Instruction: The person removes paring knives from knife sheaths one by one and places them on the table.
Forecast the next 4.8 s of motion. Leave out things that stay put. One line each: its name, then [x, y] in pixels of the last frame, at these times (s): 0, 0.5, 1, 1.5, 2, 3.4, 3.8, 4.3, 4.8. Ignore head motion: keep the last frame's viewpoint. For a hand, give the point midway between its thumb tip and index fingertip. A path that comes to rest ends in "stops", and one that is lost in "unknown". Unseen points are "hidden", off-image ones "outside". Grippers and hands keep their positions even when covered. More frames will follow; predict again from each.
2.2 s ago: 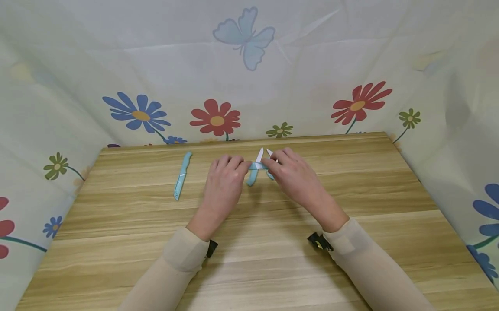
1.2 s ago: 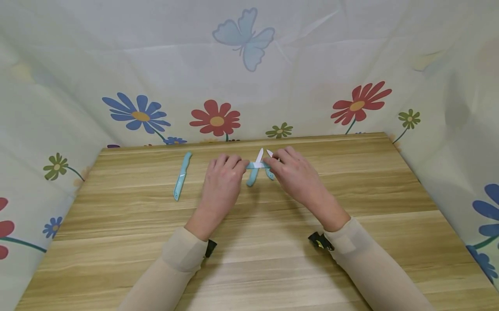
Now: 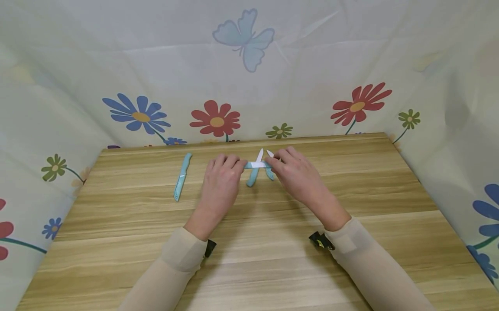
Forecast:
blue-handled paring knife with white blade: [248, 165] [247, 165] [246, 164] [245, 164] [244, 164] [242, 162] [239, 162] [235, 161] [231, 161]
left hand: [238, 165] [238, 165] [237, 165] [234, 164] [235, 163] [233, 161] [230, 161] [226, 162] [223, 162]

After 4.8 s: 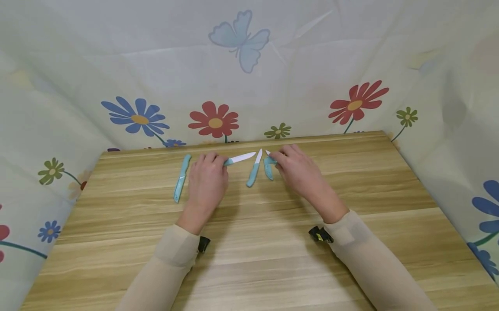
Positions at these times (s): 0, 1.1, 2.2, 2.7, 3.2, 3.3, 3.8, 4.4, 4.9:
light blue knife sheath: [274, 161] [255, 154] [244, 163] [241, 171] [243, 175] [243, 175] [243, 173] [243, 168] [243, 168]
left hand: [222, 163] [216, 160] [217, 166] [219, 166] [221, 166] [221, 166] [223, 168] [228, 171] [223, 171]
right hand: [267, 160] [247, 153] [241, 160] [241, 164] [239, 163] [239, 164] [241, 159] [243, 156] [242, 163]

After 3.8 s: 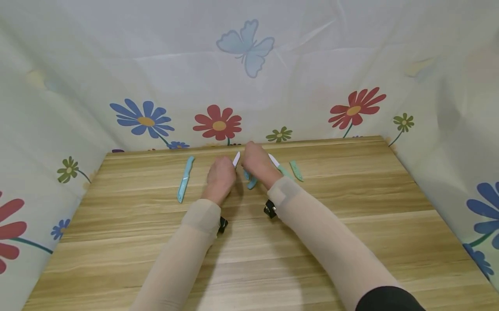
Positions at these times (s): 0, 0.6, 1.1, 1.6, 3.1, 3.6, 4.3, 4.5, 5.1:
light blue knife sheath: [182, 191] [182, 191] [182, 191] [182, 191] [183, 192] [184, 189] [201, 187] [202, 185] [201, 181]
left hand: [226, 170] [231, 173] [226, 172] [221, 165] [187, 159] [181, 154] [186, 166] stops
right hand: [244, 161] [245, 158] [245, 164] [245, 171] [221, 185] [218, 186] [208, 185] [205, 188] [203, 190]

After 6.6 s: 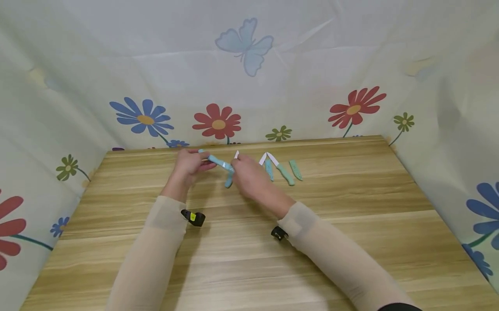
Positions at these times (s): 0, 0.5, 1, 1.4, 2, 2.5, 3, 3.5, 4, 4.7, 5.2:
blue-handled paring knife with white blade: [220, 162] [230, 160] [241, 161] [248, 163] [254, 165] [255, 168] stops
light blue knife sheath: [230, 168] [243, 166] [255, 164] [263, 165] [270, 164] [270, 167] stops
left hand: [201, 152] [214, 153] [224, 156] [231, 159] [237, 162] [242, 163] [245, 163] [247, 165] stops
right hand: [231, 172] [241, 167] [253, 164] [260, 164] [268, 163] [268, 165] [269, 166] [269, 165] [269, 164] [261, 166] [263, 167]

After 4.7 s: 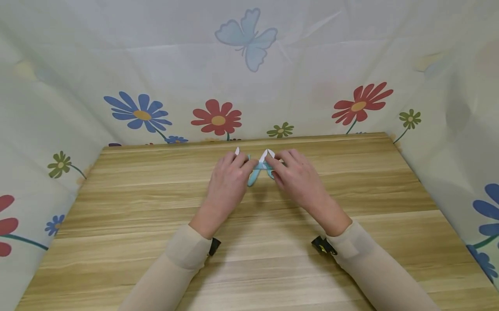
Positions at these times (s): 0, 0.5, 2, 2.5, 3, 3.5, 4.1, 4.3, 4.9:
blue-handled paring knife with white blade: [258, 166] [258, 168] [257, 172] [256, 172] [254, 170] [253, 170] [251, 169] stops

